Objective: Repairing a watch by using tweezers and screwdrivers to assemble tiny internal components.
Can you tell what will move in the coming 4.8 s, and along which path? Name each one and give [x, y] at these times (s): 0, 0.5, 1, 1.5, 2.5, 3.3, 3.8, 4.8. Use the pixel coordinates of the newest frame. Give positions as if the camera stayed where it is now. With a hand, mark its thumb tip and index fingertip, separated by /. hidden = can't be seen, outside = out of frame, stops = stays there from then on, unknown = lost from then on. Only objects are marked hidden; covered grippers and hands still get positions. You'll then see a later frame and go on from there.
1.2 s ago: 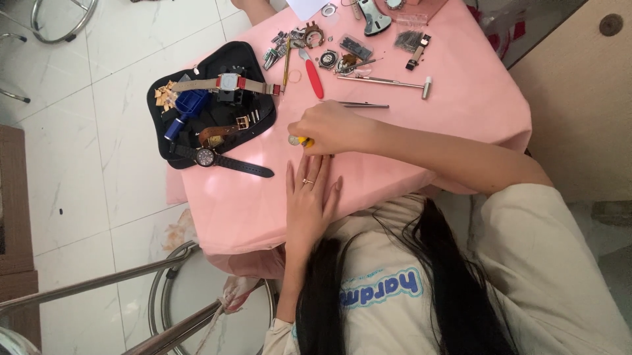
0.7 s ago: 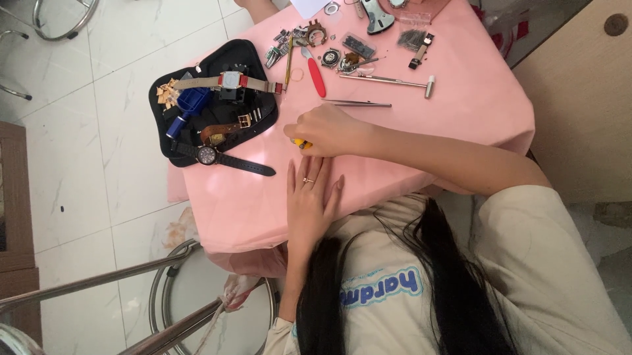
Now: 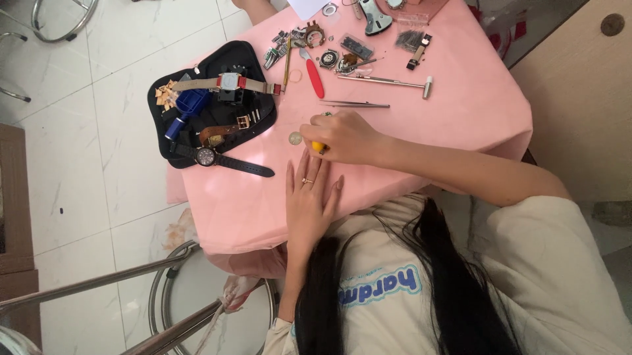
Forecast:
yellow utility knife: [318, 146] [340, 144] [339, 148] [349, 129] [347, 140] [344, 153] [318, 161] [334, 147]
small metal watch band piece: hidden hidden hidden [335, 151] [332, 162] [330, 165] hidden hidden
left hand: [342, 182]/[329, 154] [343, 181]/[330, 149] [341, 179]/[332, 152] [341, 178]/[331, 149] [331, 174]/[327, 166] [331, 175]/[328, 168] [330, 178]/[322, 174] [339, 180]/[328, 156]
right hand: [309, 143]/[314, 138] [328, 143]/[317, 129] [329, 149]/[322, 141] [334, 139]/[336, 124] [335, 145]/[326, 134] [332, 153]/[322, 150] [321, 156]/[311, 154] [325, 150]/[315, 138]

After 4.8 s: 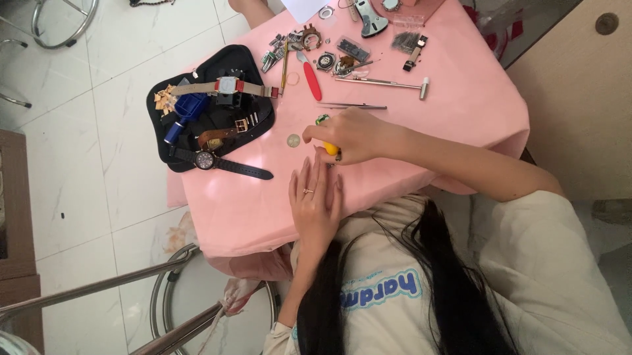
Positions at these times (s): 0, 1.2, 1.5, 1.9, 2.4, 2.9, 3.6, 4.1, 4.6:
yellow utility knife: [331, 149] [311, 160] [317, 165] [323, 151] [307, 159] [295, 169] [298, 162] [318, 153] [329, 122]
left hand: [337, 182]/[325, 158] [339, 185]/[324, 161] [336, 186]/[325, 161] [333, 186]/[321, 159] [335, 186]/[323, 161] [335, 187]/[324, 166] [336, 187]/[324, 164] [333, 186]/[324, 159] [327, 173]/[313, 150]
right hand: [322, 151]/[312, 140] [300, 163]/[306, 146] [315, 162]/[312, 151] [309, 156]/[320, 143] [300, 162]/[304, 147] [296, 166]/[298, 157] [288, 174]/[292, 149] [323, 159]/[301, 144] [319, 136]/[301, 107]

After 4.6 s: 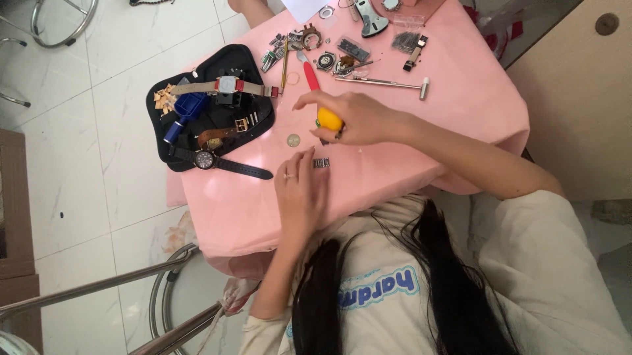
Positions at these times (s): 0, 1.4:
yellow utility knife: [329, 121] [359, 68]
small metal watch band piece: [321, 163] [360, 139]
left hand: [327, 173]/[313, 149] [357, 146]/[366, 135]
right hand: [319, 136]/[301, 106] [349, 74]/[356, 67]

